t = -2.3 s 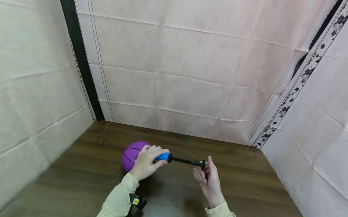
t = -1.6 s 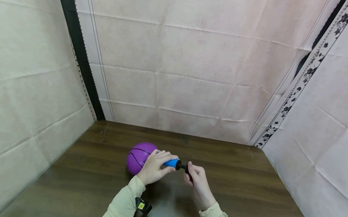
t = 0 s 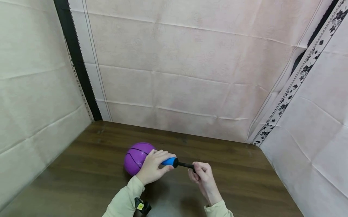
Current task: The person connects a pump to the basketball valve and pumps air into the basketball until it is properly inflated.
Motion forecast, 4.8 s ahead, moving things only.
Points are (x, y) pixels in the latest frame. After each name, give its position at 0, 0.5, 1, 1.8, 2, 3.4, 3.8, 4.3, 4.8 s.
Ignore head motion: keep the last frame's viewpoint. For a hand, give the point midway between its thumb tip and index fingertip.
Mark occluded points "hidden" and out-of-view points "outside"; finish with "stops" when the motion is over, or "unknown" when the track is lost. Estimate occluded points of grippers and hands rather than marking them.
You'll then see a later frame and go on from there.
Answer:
right hand: (195, 170) (192, 171) (198, 169) (205, 169) (194, 169) (194, 170) (193, 170) (186, 171) (191, 170)

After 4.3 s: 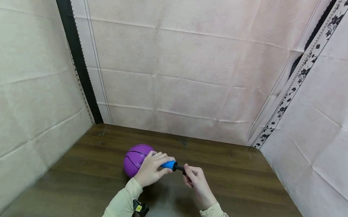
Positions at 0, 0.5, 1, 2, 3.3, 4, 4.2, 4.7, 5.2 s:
blue hand pump with black handle: (165, 164) (163, 161) (163, 161) (164, 163) (160, 159) (165, 162) (164, 161) (163, 160) (172, 165)
right hand: (186, 173) (191, 171) (192, 172) (191, 170) (198, 170) (194, 171) (195, 171) (184, 164) (176, 166)

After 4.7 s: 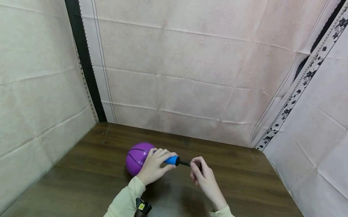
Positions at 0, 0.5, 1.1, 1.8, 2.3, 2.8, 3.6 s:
purple basketball: (142, 159) (145, 162) (149, 161) (152, 162) (152, 162) (149, 160) (146, 159)
blue hand pump with black handle: (167, 159) (175, 164) (179, 166) (183, 166) (183, 166) (188, 170) (193, 175)
left hand: (176, 162) (183, 167) (165, 160) (167, 161) (167, 161) (160, 154) (155, 148)
right hand: (188, 164) (180, 165) (183, 169) (187, 168) (188, 168) unknown

